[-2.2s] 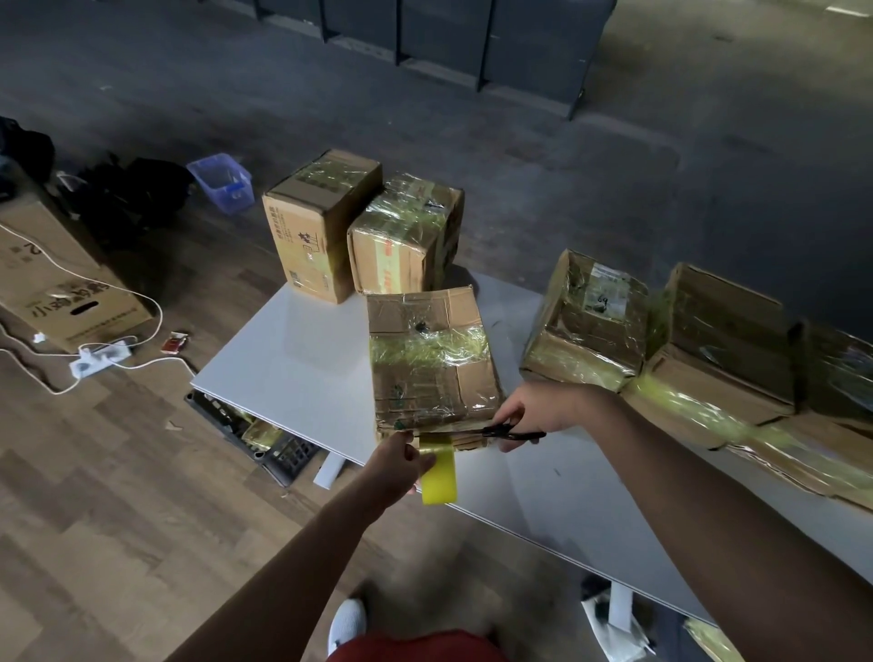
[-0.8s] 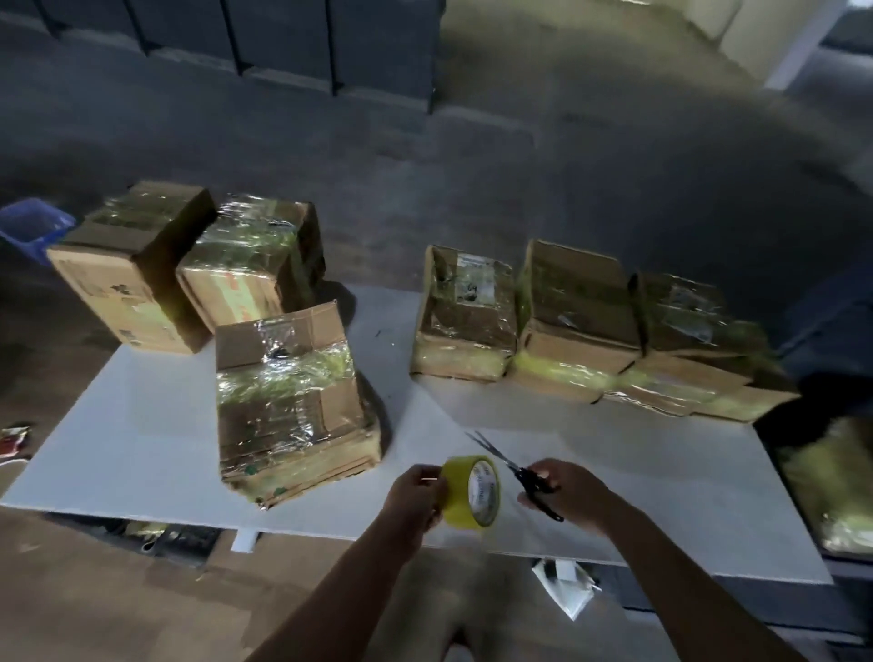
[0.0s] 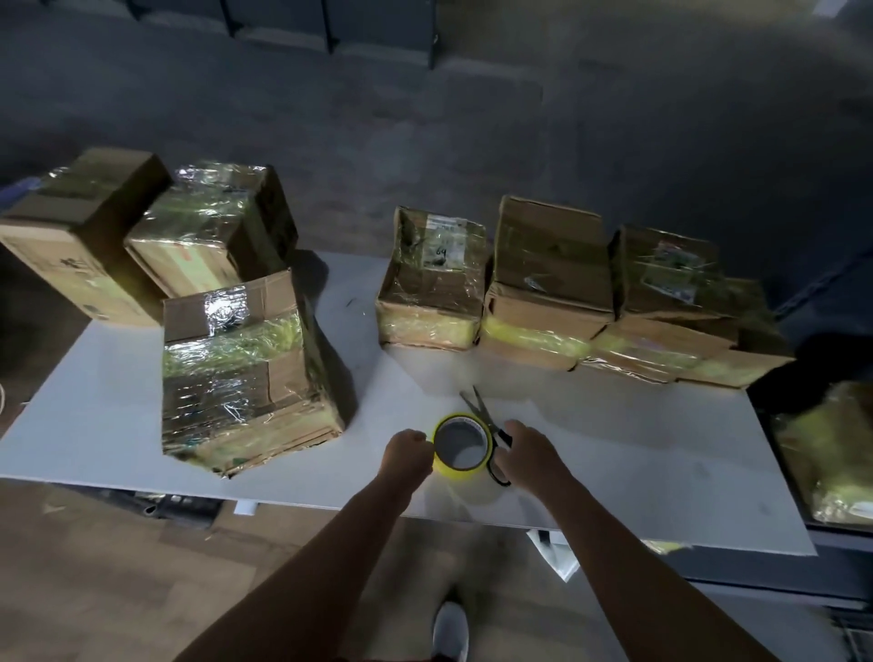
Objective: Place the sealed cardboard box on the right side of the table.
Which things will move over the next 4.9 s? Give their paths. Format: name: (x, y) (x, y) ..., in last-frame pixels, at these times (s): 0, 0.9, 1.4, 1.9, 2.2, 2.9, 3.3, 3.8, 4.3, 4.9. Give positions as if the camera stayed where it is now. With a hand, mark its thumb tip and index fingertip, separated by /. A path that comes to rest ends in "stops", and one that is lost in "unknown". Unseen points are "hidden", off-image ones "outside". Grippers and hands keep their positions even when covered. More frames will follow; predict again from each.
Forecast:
yellow tape roll: (461, 445) (426, 440) stops
taped cardboard box with a small hole: (248, 371) (234, 358) (247, 373) (254, 378) (268, 379) (271, 387) (265, 391) (276, 393) (276, 396) (263, 374)
left hand: (432, 453)/(436, 448) (251, 426)/(259, 405) (251, 416)/(277, 400) (247, 389)/(271, 348) (229, 352)/(220, 311) (219, 349)/(207, 361) (239, 362)/(222, 368) (230, 358)/(242, 383) (228, 364)/(230, 390) (188, 397)/(188, 412)
right hand: (502, 445)/(505, 428) (285, 377)/(315, 379) (331, 369)/(342, 338) (287, 384)/(317, 323) (293, 383)/(319, 321) (243, 353)/(302, 317) (295, 371)/(358, 343) (332, 373)/(343, 407) (315, 377)/(336, 400) (306, 297)/(322, 282)

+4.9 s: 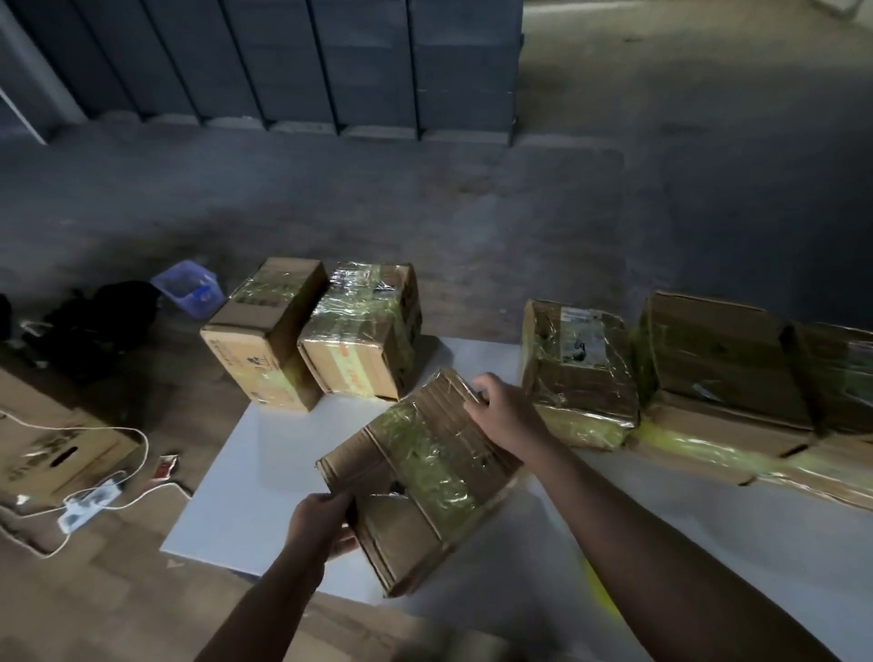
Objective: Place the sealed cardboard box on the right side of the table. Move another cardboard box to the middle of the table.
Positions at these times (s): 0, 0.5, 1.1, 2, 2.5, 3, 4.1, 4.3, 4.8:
taped cardboard box with a small hole: (420, 478) (425, 471) (433, 448) (459, 392) (473, 367) (465, 359) stops
taped cardboard box with black characters and shipping label: (362, 329) (362, 329) (362, 329) (362, 329) (362, 329) (357, 324) (364, 395) (360, 416) (377, 467)
left hand: (354, 500)/(351, 513) (378, 436)/(369, 447) (352, 417)/(341, 437) (446, 431)/(455, 380) (441, 420)/(448, 382) (394, 362)/(401, 340) (310, 376)/(293, 404) (305, 405)/(277, 447) (330, 479)/(309, 501)
right hand: (464, 402)/(475, 383) (475, 409)/(488, 406) (522, 379)/(519, 363) (525, 398)/(519, 387) (534, 401)/(521, 383) (474, 355)/(477, 339) (354, 377)/(381, 404) (357, 399)/(389, 423) (382, 458)/(408, 467)

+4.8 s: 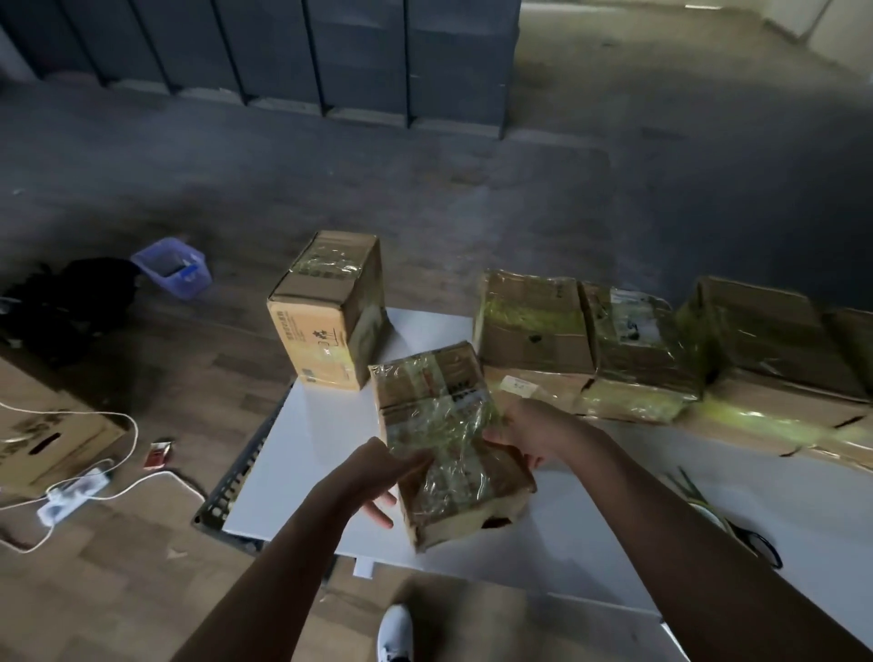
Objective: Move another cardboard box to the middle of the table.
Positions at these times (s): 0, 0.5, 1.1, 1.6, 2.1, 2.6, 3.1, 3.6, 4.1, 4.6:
taped cardboard box with black characters and shipping label: (449, 444) (502, 504) (553, 487) (529, 472) (528, 477) (526, 477) (577, 482) (548, 473) (532, 470) (565, 492)
left hand: (437, 451)/(403, 474) (493, 522)/(466, 535) (526, 466)/(515, 482) (504, 465)/(483, 434) (476, 459)/(466, 484) (519, 468)/(483, 464) (568, 478)/(540, 477) (533, 428)/(525, 439) (534, 451)/(528, 463) (531, 482)/(527, 506)
right hand: (479, 431)/(499, 440) (553, 493)/(574, 509) (619, 465)/(631, 511) (538, 466)/(550, 487) (552, 455)/(586, 456) (556, 449)/(587, 456) (629, 423)/(661, 467) (566, 455)/(586, 420) (574, 452)/(617, 456) (584, 456)/(618, 465)

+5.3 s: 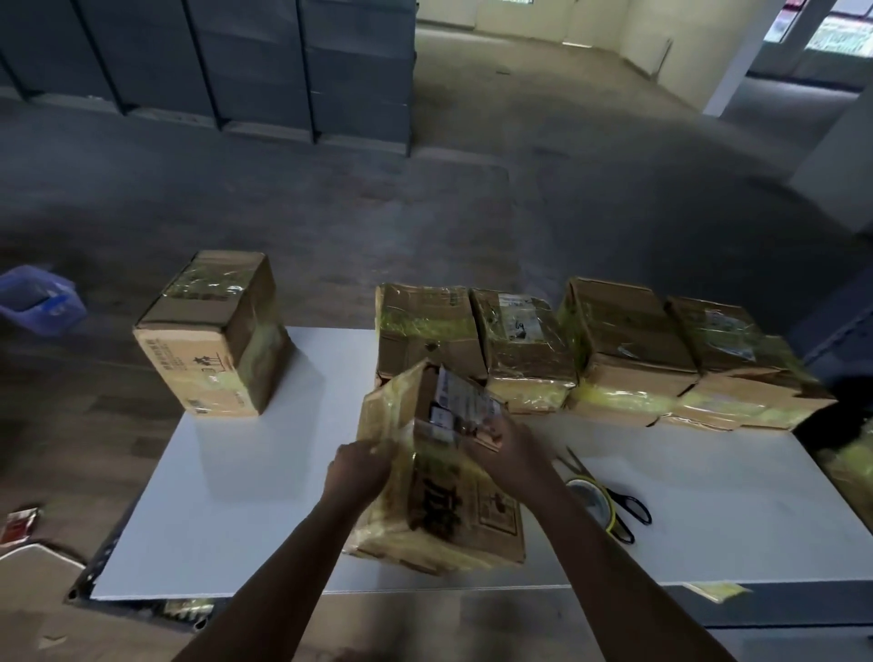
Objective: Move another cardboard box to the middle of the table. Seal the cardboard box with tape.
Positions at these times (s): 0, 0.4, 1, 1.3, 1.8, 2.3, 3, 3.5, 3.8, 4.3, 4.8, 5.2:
yellow tape roll: (588, 506) (588, 506) (588, 506) (588, 506) (588, 506) (588, 506) (588, 506) (588, 506) (584, 507) (580, 433) (503, 439) (483, 441)
taped cardboard box with black characters and shipping label: (436, 467) (428, 470) (435, 476) (437, 475) (461, 498) (441, 499) (455, 482) stops
left hand: (391, 444)/(386, 451) (403, 430)/(407, 462) (381, 451)/(399, 471) (396, 450)/(394, 411) (417, 458)/(415, 427) (412, 446)/(385, 419) (446, 487)/(442, 477) (537, 497)/(538, 502) (533, 500)/(533, 511) (514, 456)/(522, 467) (496, 452)/(471, 423) (471, 462)/(453, 423)
right hand: (452, 441)/(476, 424) (460, 450)/(488, 433) (455, 455)/(440, 419) (458, 457)/(433, 433) (470, 461)/(448, 464) (487, 473)/(479, 435) (529, 446)/(529, 425) (603, 520)/(594, 516) (586, 532)/(579, 521) (589, 469)/(592, 456) (541, 473)/(527, 461) (510, 446)/(518, 415)

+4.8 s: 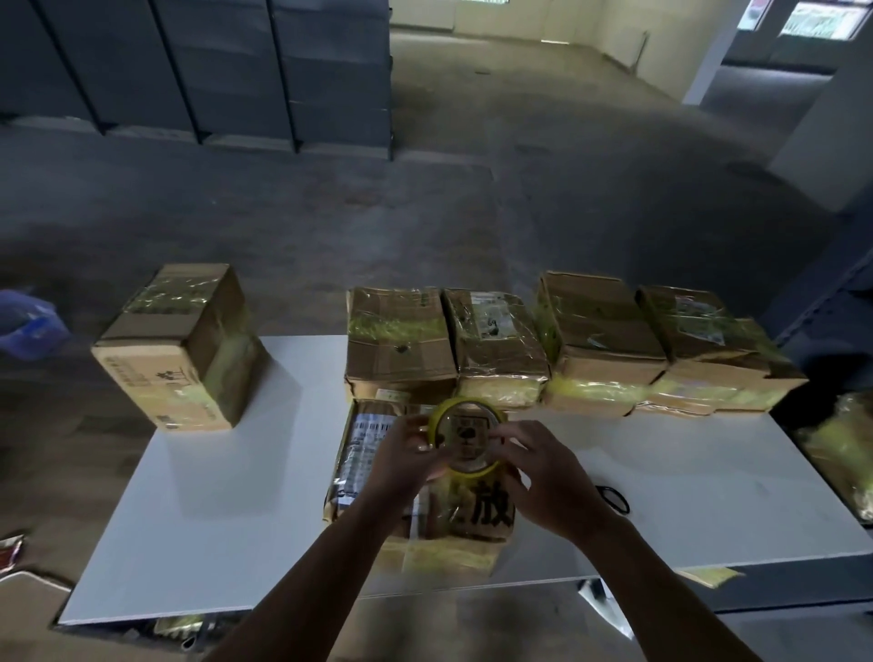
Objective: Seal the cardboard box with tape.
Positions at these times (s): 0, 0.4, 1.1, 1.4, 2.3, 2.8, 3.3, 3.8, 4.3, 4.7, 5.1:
yellow tape roll: (467, 437) (446, 440) (458, 459) (473, 439) (459, 447) (447, 447) (449, 448) (452, 433) (438, 434) (430, 448) (399, 453)
left hand: (459, 450)/(435, 423) (435, 462)/(418, 423) (434, 437)/(442, 415) (434, 438)/(443, 413) (420, 434)/(422, 431) (406, 428)/(406, 438) (401, 440)/(407, 465) (419, 415)/(423, 444) (385, 423)/(382, 436) (348, 428)/(348, 444) (331, 436)/(315, 454)
right hand: (504, 468)/(491, 457) (473, 443)/(481, 411) (479, 433)/(465, 424) (501, 422)/(490, 428) (485, 435)/(475, 447) (463, 435)/(468, 447) (446, 421)/(463, 446) (459, 394)/(468, 427) (428, 394)/(446, 422) (413, 412)/(439, 439) (383, 420)/(403, 440)

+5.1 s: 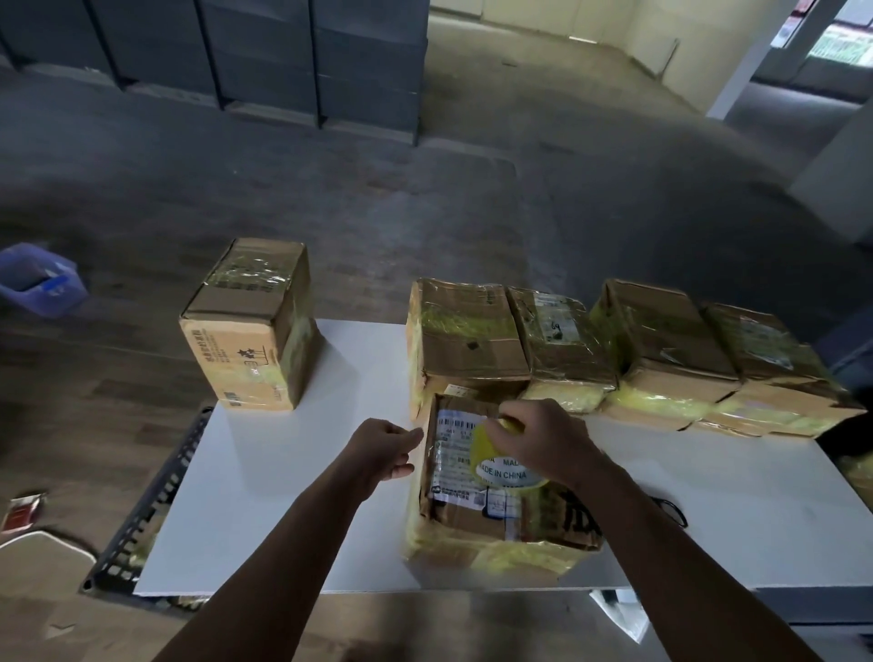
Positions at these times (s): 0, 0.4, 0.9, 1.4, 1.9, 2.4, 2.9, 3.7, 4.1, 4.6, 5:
yellow tape roll: (507, 456) (489, 455) (490, 457) (495, 455) (543, 467) (549, 466) (581, 474) (611, 473) (613, 474) (629, 480) (672, 501)
left hand: (421, 430)/(408, 447) (407, 443)/(401, 459) (429, 457)/(424, 478) (445, 434)/(428, 441) (445, 438)/(425, 442) (445, 438)/(425, 438) (522, 484)/(509, 450) (541, 516)/(506, 476) (576, 548)/(526, 479) (595, 547)/(569, 453) (592, 563)/(547, 479)
right hand: (486, 420)/(510, 443) (461, 413)/(490, 437) (475, 416)/(492, 444) (473, 417)/(486, 431) (518, 431)/(553, 455) (542, 427)/(563, 460) (553, 431)/(581, 458) (592, 432)/(633, 460) (604, 446)/(628, 469) (613, 437)/(644, 465) (644, 466)/(677, 493)

